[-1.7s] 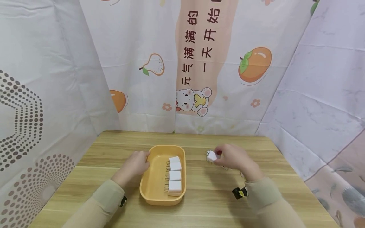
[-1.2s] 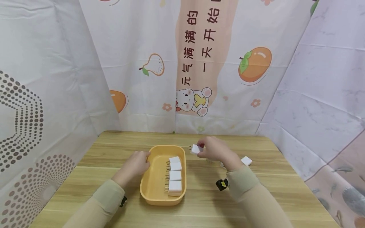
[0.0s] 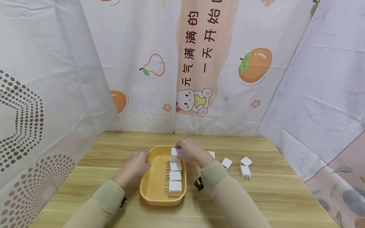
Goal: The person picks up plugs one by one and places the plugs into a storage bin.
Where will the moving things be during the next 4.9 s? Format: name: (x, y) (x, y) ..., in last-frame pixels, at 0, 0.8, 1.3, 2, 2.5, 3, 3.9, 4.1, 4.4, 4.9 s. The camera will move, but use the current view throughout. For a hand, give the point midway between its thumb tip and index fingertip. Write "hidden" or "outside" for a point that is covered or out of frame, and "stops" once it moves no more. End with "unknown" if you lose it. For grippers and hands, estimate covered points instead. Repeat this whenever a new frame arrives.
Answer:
right hand: (180, 153) (176, 158) (177, 156) (179, 154) (190, 151) (202, 150) (214, 148) (214, 147) (215, 149) (216, 154)

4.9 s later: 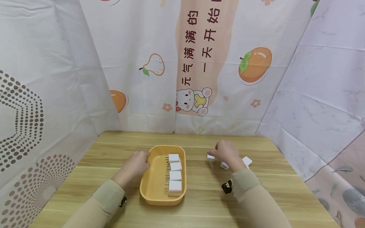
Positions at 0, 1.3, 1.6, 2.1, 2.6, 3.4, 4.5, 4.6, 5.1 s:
white charger plug: (210, 157) (209, 154) (209, 154) (209, 154) (208, 153) (207, 150) (182, 151) (179, 153) (166, 163)
right hand: (216, 154) (214, 158) (214, 159) (214, 159) (214, 159) (214, 157) (189, 157) (187, 159) (174, 170)

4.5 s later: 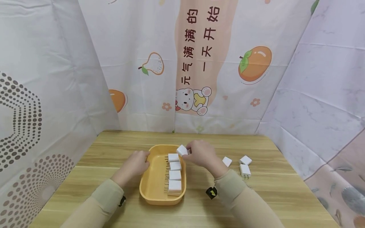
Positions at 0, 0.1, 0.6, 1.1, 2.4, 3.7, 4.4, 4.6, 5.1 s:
white charger plug: (182, 151) (179, 152) (166, 163) (155, 175) (156, 191) stops
right hand: (189, 157) (186, 159) (174, 170) (164, 181) (160, 187) (172, 172) (201, 156) (208, 154) (222, 153)

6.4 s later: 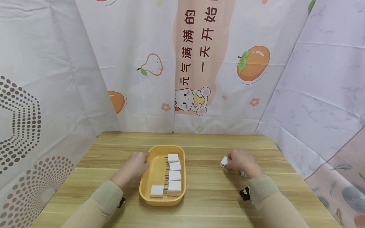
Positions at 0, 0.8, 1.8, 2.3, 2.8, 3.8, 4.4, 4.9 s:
white charger plug: (225, 162) (225, 162) (225, 162) (225, 162) (219, 157) (200, 151) (185, 154) (172, 163)
right hand: (232, 167) (234, 167) (232, 166) (232, 166) (227, 161) (205, 155) (190, 158) (177, 165)

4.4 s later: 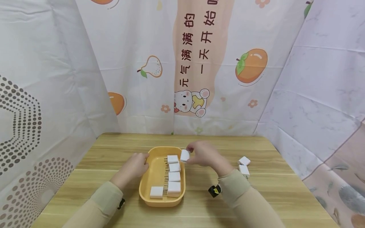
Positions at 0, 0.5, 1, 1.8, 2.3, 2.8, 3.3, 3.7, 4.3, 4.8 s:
white charger plug: (185, 155) (172, 164) (164, 168) (157, 175) (158, 181) (161, 178) stops
right hand: (190, 159) (177, 166) (168, 170) (163, 178) (161, 177) (160, 175) (161, 174) (166, 170) (184, 160) (202, 155)

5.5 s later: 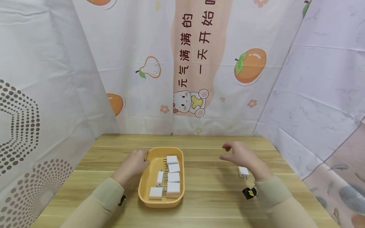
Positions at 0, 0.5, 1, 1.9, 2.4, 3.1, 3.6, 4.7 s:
white charger plug: (244, 172) (244, 172) (244, 172) (243, 172) (242, 170) (242, 169) (242, 169) (230, 163)
right hand: (225, 153) (238, 155) (243, 157) (250, 172) (249, 174) (248, 174) (248, 175) (237, 172)

